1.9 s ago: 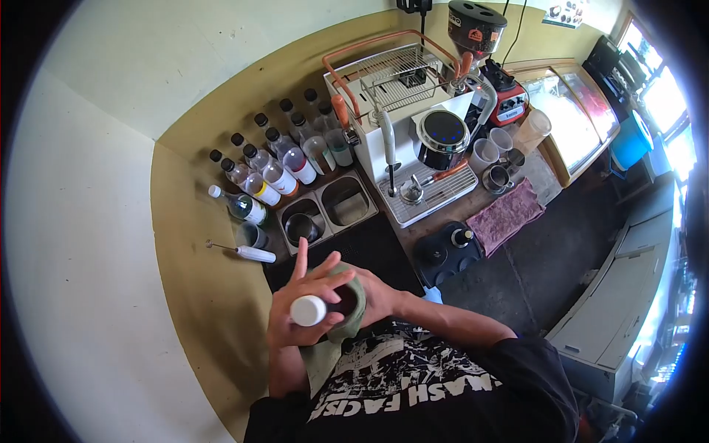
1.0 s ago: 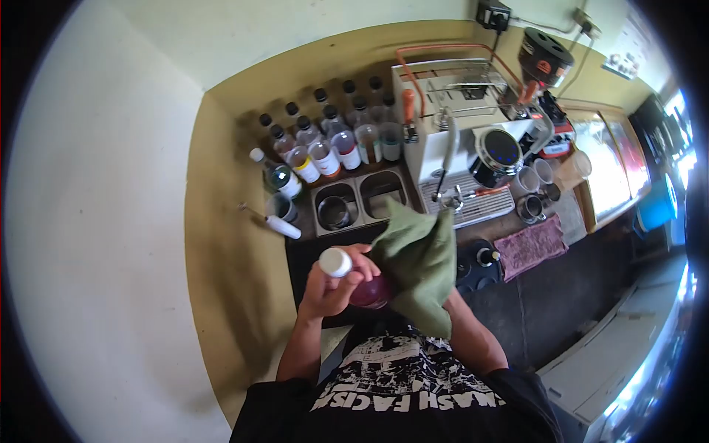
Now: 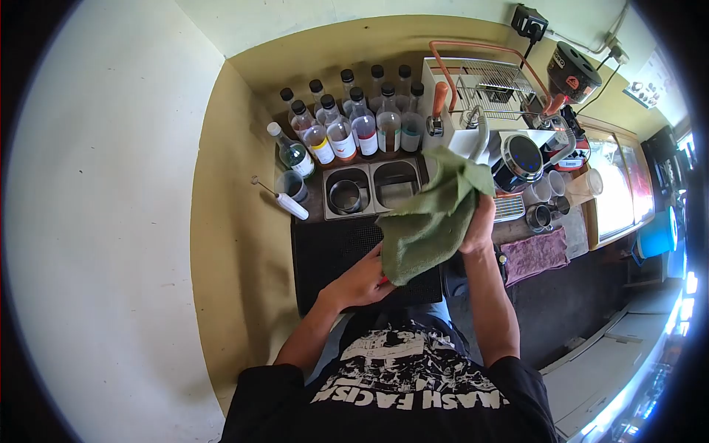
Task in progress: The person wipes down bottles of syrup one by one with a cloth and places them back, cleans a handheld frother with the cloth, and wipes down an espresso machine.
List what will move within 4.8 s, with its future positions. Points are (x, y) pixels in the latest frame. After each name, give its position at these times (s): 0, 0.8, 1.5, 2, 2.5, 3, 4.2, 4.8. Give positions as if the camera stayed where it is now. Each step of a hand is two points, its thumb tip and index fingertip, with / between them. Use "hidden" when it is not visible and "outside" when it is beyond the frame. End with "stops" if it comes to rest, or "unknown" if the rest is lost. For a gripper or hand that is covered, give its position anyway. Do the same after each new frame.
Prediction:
pink syrup bottle with white cap: (384, 281) (309, 205) (253, 68) (276, 102) (285, 121) (287, 130) stops
green cloth: (434, 216) (426, 244) (425, 265) (429, 266) (429, 268) (430, 272) (407, 268) (343, 204)
metal frother whisk attachment: (265, 187) (265, 187) (265, 187) (265, 187) (265, 187) (265, 187) (266, 186) (307, 209)
left hand: (400, 285)/(413, 263) (288, 186)/(292, 184) (219, 23)/(215, 30) (259, 72)/(254, 77) (275, 111)/(269, 110) (276, 121)/(269, 115) (273, 184)/(269, 182) (319, 212)/(320, 208)
right hand: (476, 181)/(445, 170) (450, 224)/(429, 220) (441, 257)/(426, 253) (446, 262)/(432, 258) (446, 265)/(433, 261) (447, 269)/(435, 265) (424, 262)/(410, 257) (330, 250)/(330, 209)

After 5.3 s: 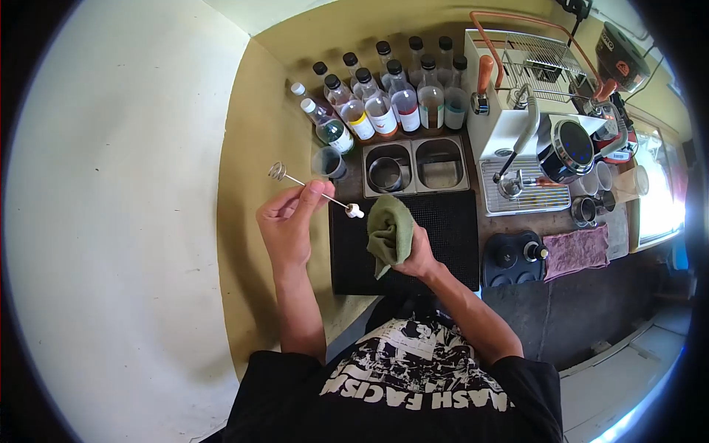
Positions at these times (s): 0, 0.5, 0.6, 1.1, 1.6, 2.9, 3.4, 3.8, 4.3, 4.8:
green cloth: (389, 231) (397, 237) (400, 231) (422, 211) (446, 233) (410, 253) stops
white handheld frother: hidden hidden (399, 260) (410, 245) (401, 248) (401, 252) (397, 252) (397, 253) (399, 257) (393, 255)
metal frother whisk attachment: (312, 189) (332, 228) (342, 234) (404, 278) (396, 274) (362, 244) (373, 250) (379, 248) (389, 257) (379, 244)
left hand: (314, 184)/(317, 180) (337, 230)/(342, 224) (352, 247)/(356, 244) (407, 283)/(412, 282) (397, 282)/(401, 278) (368, 244)/(371, 239) (379, 248)/(382, 241) (386, 247)/(388, 242) (397, 257)/(400, 250) (390, 248)/(391, 244)
right hand: (376, 253)/(383, 217) (387, 245)/(388, 231) (393, 239)/(395, 225) (433, 200)/(420, 194) (439, 237)/(438, 213) (404, 265)/(401, 236) (404, 267)/(402, 239) (406, 269)/(404, 240) (410, 273)/(409, 246) (412, 271)/(409, 246)

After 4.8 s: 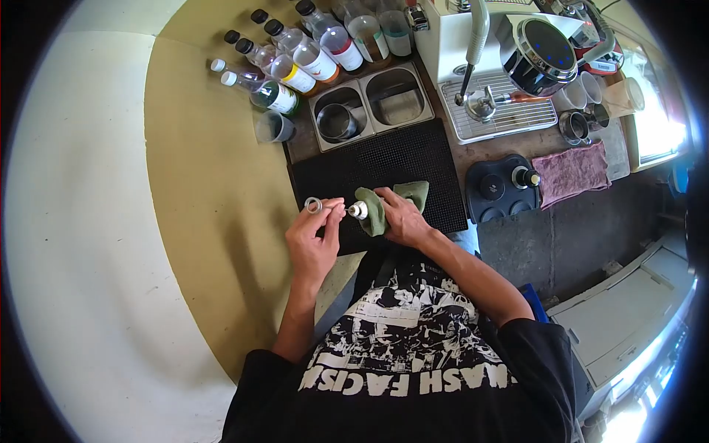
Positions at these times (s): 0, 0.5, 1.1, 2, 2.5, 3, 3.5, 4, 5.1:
green cloth: (377, 210) (376, 211) (375, 211) (377, 211) (375, 211) (378, 209) (403, 208) (406, 213) (406, 213)
white handheld frother: (360, 209) (359, 209) (358, 209) (362, 211) (357, 212) (356, 213) (311, 179) (278, 153) (278, 150)
metal frother whisk attachment: (327, 207) (333, 219) (331, 217) (337, 224) (332, 225) (321, 226) (254, 192) (224, 153) (232, 144)
left hand: (338, 209)/(339, 204) (343, 217)/(343, 211) (350, 216)/(350, 208) (355, 219)/(355, 209) (356, 228)/(345, 204) (362, 223)/(351, 202) (303, 189)/(292, 175) (268, 152)/(260, 147) (274, 146)/(256, 139)
right hand: (383, 224)/(371, 197) (385, 225)/(373, 197) (383, 226)/(374, 199) (387, 227)/(374, 198) (383, 226)/(370, 197) (378, 225)/(371, 196) (402, 226)/(400, 192) (405, 230)/(403, 197) (405, 231)/(403, 200)

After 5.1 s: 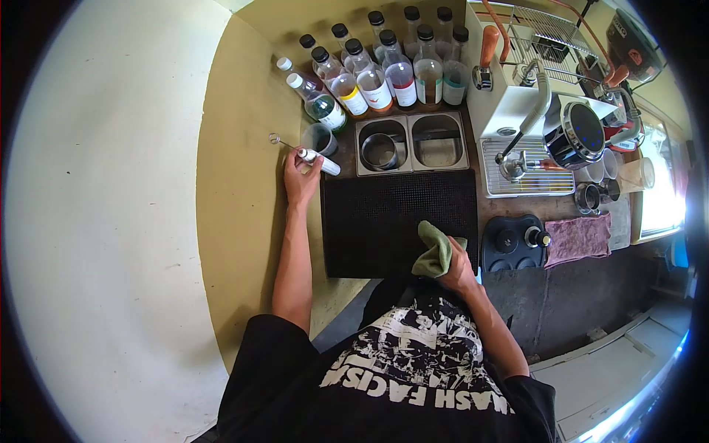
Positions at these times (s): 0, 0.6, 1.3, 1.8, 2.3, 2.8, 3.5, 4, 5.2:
green cloth: (433, 250) (431, 236) (442, 226) (478, 254) (600, 266) (603, 152) (583, 149) (582, 151) (567, 80)
left hand: (322, 158)/(305, 147) (407, 243)/(399, 218) (443, 253)/(451, 232) (461, 303)/(480, 287) (495, 253)/(499, 235) (542, 257)/(541, 238) (488, 249)/(485, 231) (476, 248)/(475, 231) (457, 232)/(458, 218)
right hand: (429, 266)/(434, 237) (424, 259)/(435, 223) (445, 255)/(445, 241) (467, 254)/(467, 232) (596, 259)/(610, 253) (590, 153)/(600, 119) (589, 155)/(590, 125) (580, 180)/(584, 155) (561, 91)/(557, 81)

